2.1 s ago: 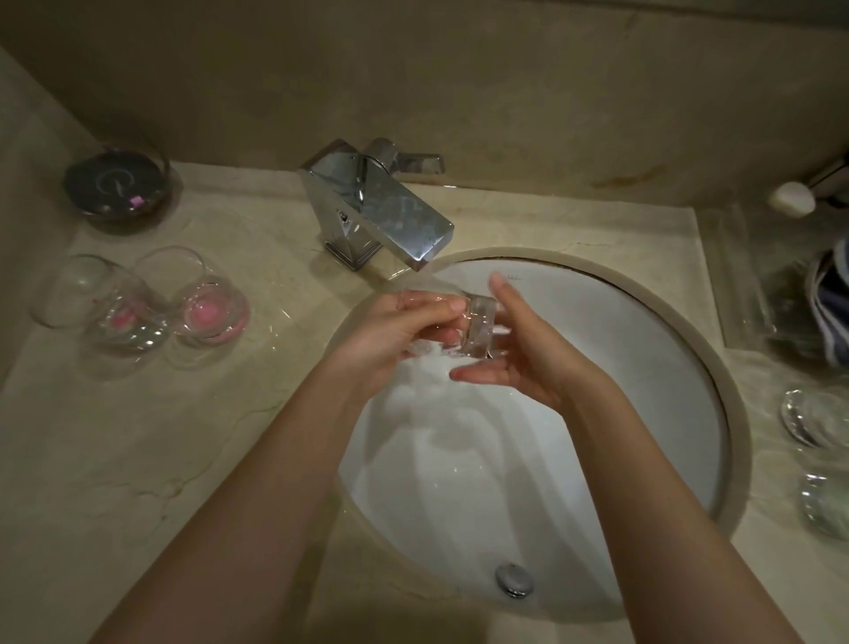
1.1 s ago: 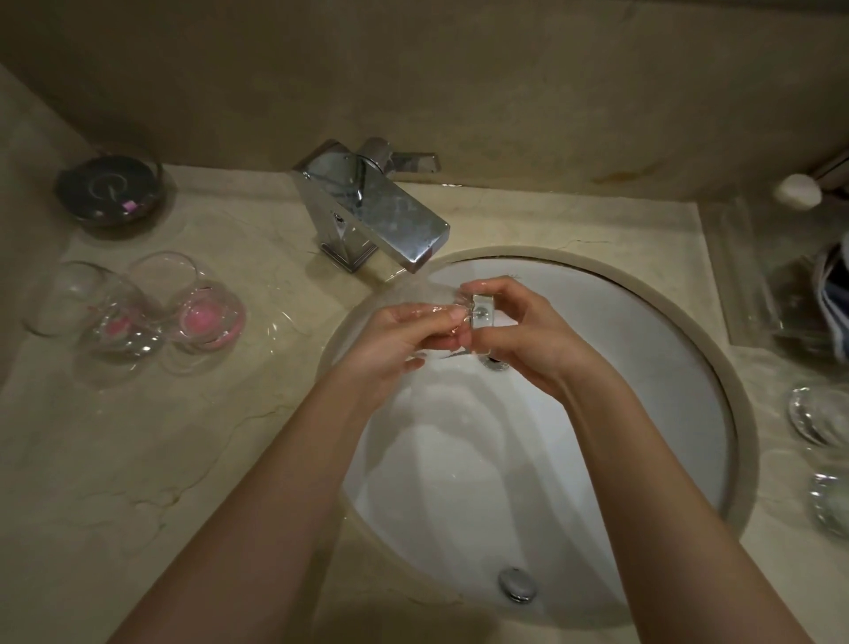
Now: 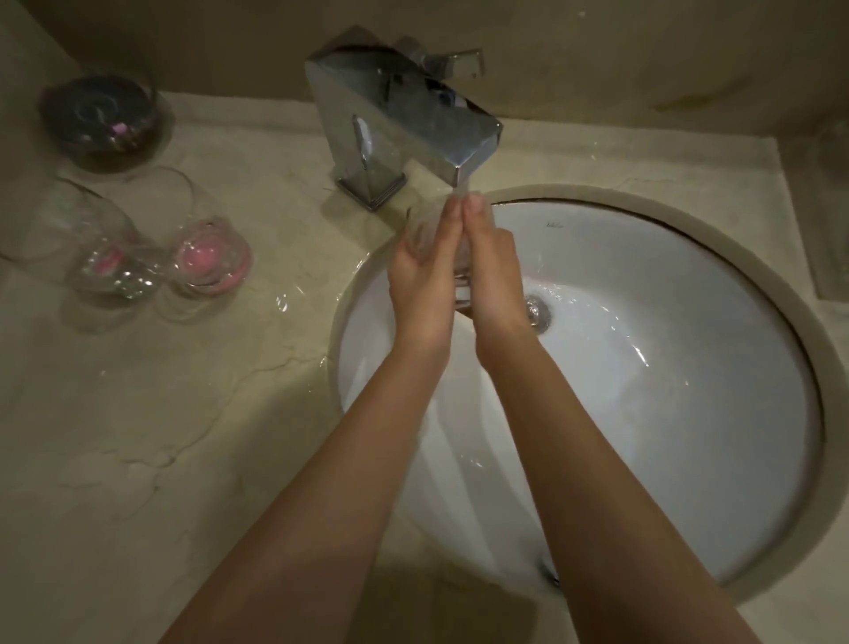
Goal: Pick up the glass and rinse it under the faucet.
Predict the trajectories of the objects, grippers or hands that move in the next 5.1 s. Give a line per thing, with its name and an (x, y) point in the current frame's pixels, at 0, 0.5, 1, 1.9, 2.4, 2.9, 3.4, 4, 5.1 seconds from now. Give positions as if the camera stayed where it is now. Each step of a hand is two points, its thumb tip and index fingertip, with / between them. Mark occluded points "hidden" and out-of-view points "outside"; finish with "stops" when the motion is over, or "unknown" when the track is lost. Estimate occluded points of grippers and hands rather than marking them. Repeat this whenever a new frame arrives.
clear drinking glass: (447, 255) (451, 249) (465, 252) (475, 260) (470, 258) (464, 269) (460, 287) (451, 274) (509, 427)
left hand: (460, 208)/(459, 218) (468, 201)/(465, 225) (454, 205)/(467, 223) (472, 220)/(482, 228) (474, 220)/(477, 232) (480, 253)/(473, 243) (497, 308)/(447, 255) (499, 315)/(442, 247) (556, 366)/(519, 406)
right hand: (474, 182)/(452, 223) (463, 206)/(448, 242) (494, 207)/(437, 236) (509, 224)/(460, 239) (495, 221)/(447, 242) (486, 218)/(466, 245) (508, 90)/(503, 81) (476, 49)/(456, 44) (533, 347)/(514, 398)

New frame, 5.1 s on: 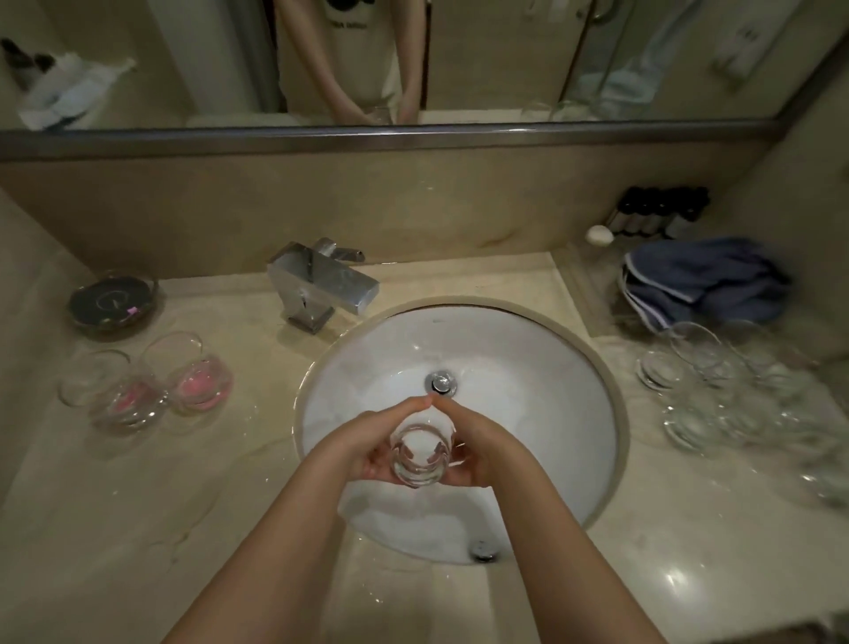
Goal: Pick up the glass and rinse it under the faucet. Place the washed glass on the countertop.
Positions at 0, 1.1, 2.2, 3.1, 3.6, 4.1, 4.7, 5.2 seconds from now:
clear drinking glass: (422, 451) (776, 483) (766, 482) (766, 482) (766, 482) (766, 482) (766, 482) hidden
clear drinking glass: (190, 373) (190, 373) (190, 373) (190, 373) (193, 375) (262, 401) (366, 391) (363, 374)
left hand: (436, 402)/(426, 437) outside/(837, 457) (756, 509)/(739, 450) (119, 444)/(114, 393) (167, 377)/(168, 322) (251, 426)/(247, 366) (377, 410)/(354, 364) (376, 384)/(351, 352)
right hand: (423, 395)/(425, 434) outside (777, 560)/(784, 528) (200, 407)/(196, 360) (195, 384)/(180, 329) (253, 421)/(242, 360) (390, 378)/(385, 350) (351, 254)/(347, 247)

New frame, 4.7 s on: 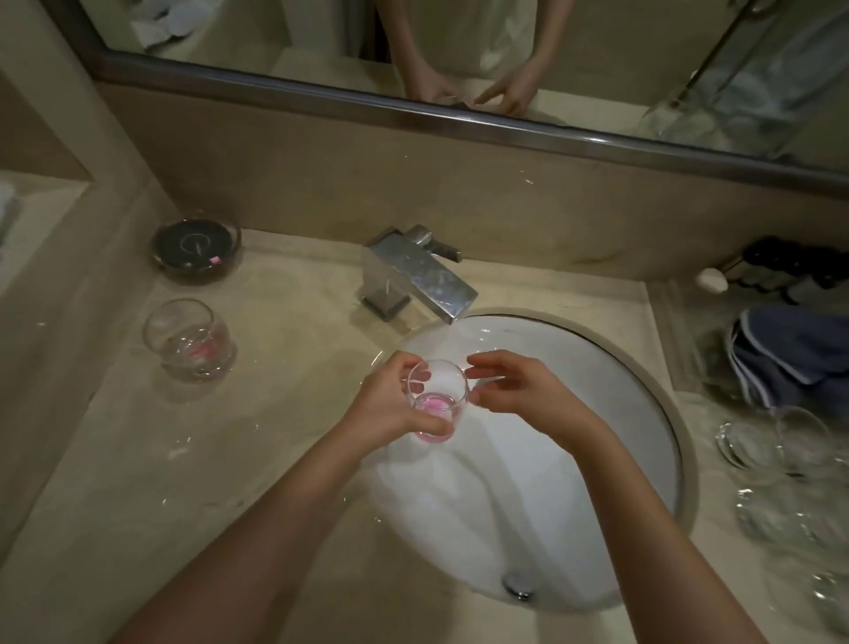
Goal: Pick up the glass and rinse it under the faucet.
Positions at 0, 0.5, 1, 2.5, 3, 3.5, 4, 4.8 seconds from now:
clear drinking glass: (435, 400) (436, 378) (445, 361) (476, 345) (477, 355) (473, 354) (476, 365) (475, 364)
left hand: (450, 429)/(429, 370) (456, 403)/(428, 355) (465, 381)/(433, 336) (467, 337)/(487, 338) (481, 345)/(489, 345) (470, 343)/(481, 341) (476, 351)/(483, 348) (476, 351)/(485, 345)
right hand: (468, 398)/(466, 364) (448, 251)/(443, 241) (454, 241)/(446, 235) (499, 322)/(472, 369) (493, 328)/(474, 363) (478, 360)/(473, 339) (487, 344)/(471, 354) (488, 345)/(473, 348)

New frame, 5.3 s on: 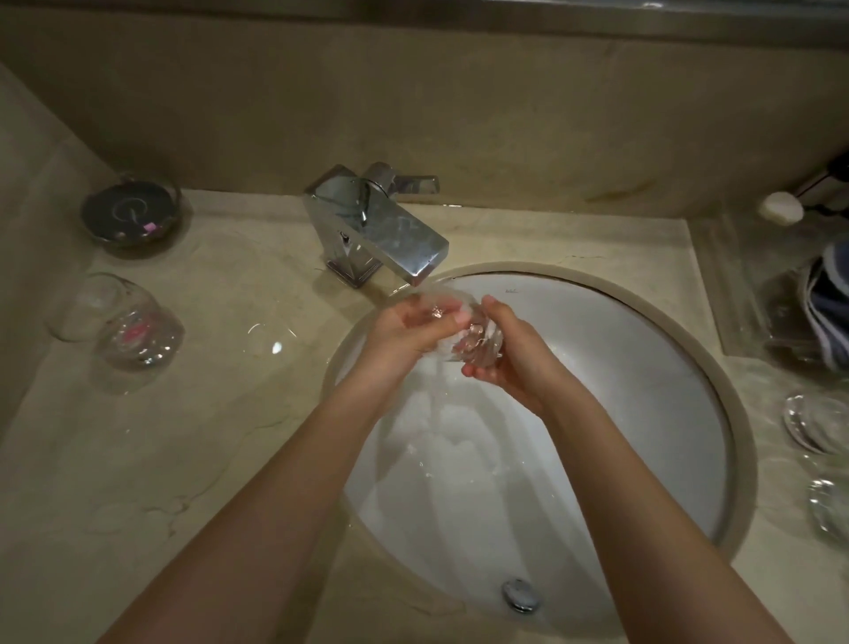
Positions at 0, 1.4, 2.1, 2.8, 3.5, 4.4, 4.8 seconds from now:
clear drinking glass: (460, 329) (425, 365) (422, 366) (423, 342) (424, 389) (555, 561) outside
left hand: (467, 319)/(461, 306) (436, 308)/(443, 312) (449, 394)/(430, 313) (454, 398)/(422, 313) (456, 415)/(420, 327) (558, 445)/(541, 486) outside/(824, 535)
right hand: (480, 297)/(450, 319) (437, 313)/(420, 316) (440, 379)/(445, 325) (411, 192)/(421, 175) (449, 344)/(442, 308) (551, 444)/(552, 480) outside

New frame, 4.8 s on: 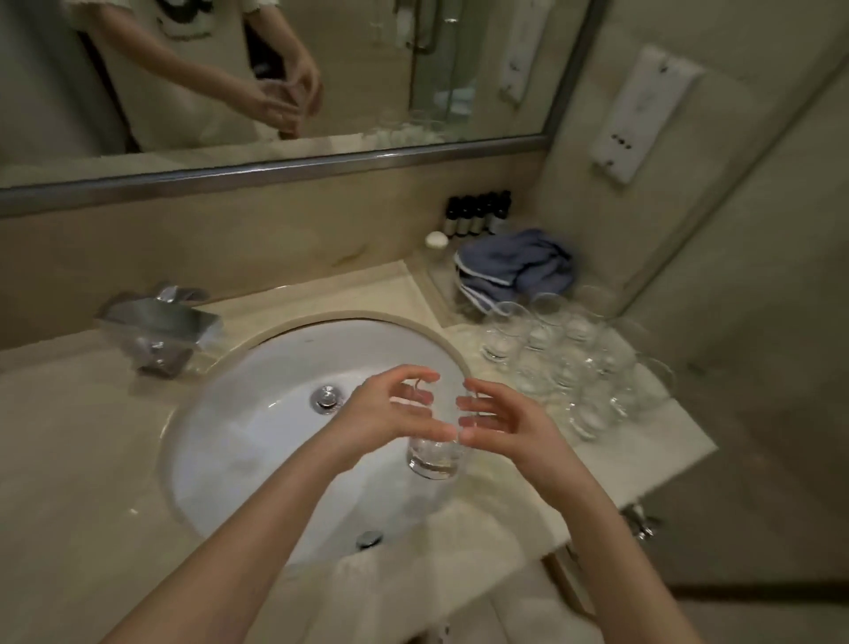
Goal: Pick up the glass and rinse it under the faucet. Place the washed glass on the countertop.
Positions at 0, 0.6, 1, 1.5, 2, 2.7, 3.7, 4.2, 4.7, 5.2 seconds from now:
clear drinking glass: (438, 432) (569, 436) (547, 429) (538, 422) (540, 421) (549, 435) stops
clear drinking glass: outside outside outside outside outside outside outside (89, 480) (214, 416) (224, 396)
left hand: (453, 442)/(441, 382) (595, 475)/(585, 399) (581, 458)/(565, 397) (574, 452)/(556, 393) (556, 447)/(549, 384) (273, 537)/(264, 467) outside (104, 512)/(91, 448) (237, 442)/(211, 394) (248, 415)/(225, 379)
right hand: (458, 443)/(463, 387) (602, 473)/(607, 415) (577, 452)/(576, 400) (566, 445)/(563, 388) (568, 449)/(565, 389) (328, 516)/(292, 456) outside (114, 500)/(88, 442) (250, 366)/(247, 349) (196, 291)/(195, 286)

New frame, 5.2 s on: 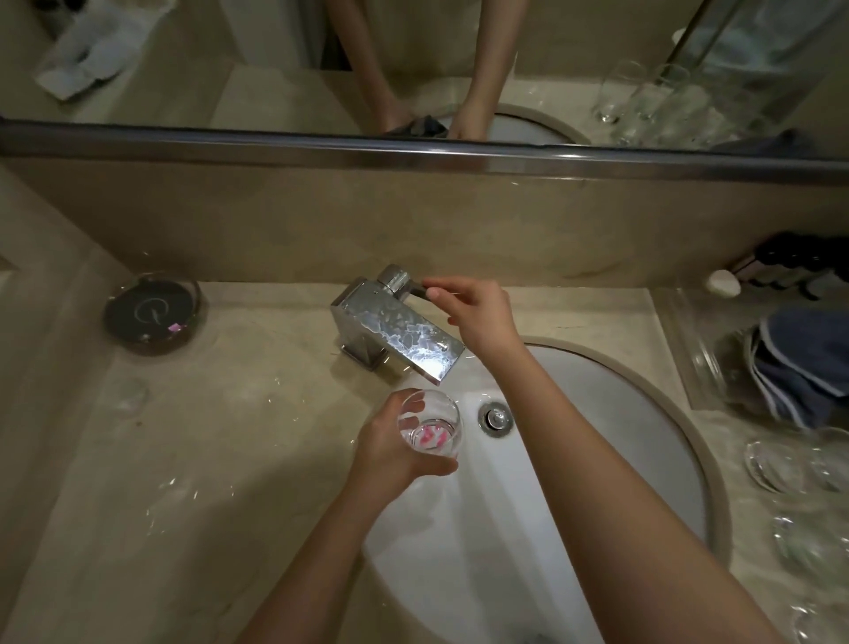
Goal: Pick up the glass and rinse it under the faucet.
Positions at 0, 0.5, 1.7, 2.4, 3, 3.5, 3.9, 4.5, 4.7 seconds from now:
clear drinking glass: (430, 425) (436, 412) (475, 393) (485, 401) (489, 403) (493, 410) (497, 412) (488, 406) (482, 418)
left hand: (462, 471)/(429, 396) (464, 451)/(429, 389) (467, 397)/(473, 392) (471, 387)/(489, 385) (473, 396)/(487, 389) (482, 395)/(487, 390) (475, 400)/(485, 394) (484, 406)/(452, 374) (496, 396)/(461, 376)
right hand: (430, 291)/(426, 280) (432, 278)/(426, 271) (466, 390)/(465, 369) (477, 403)/(469, 383) (480, 373)/(470, 390) (484, 369)/(476, 408) (487, 371)/(473, 401) (490, 392)/(476, 394) (492, 380)/(467, 400)

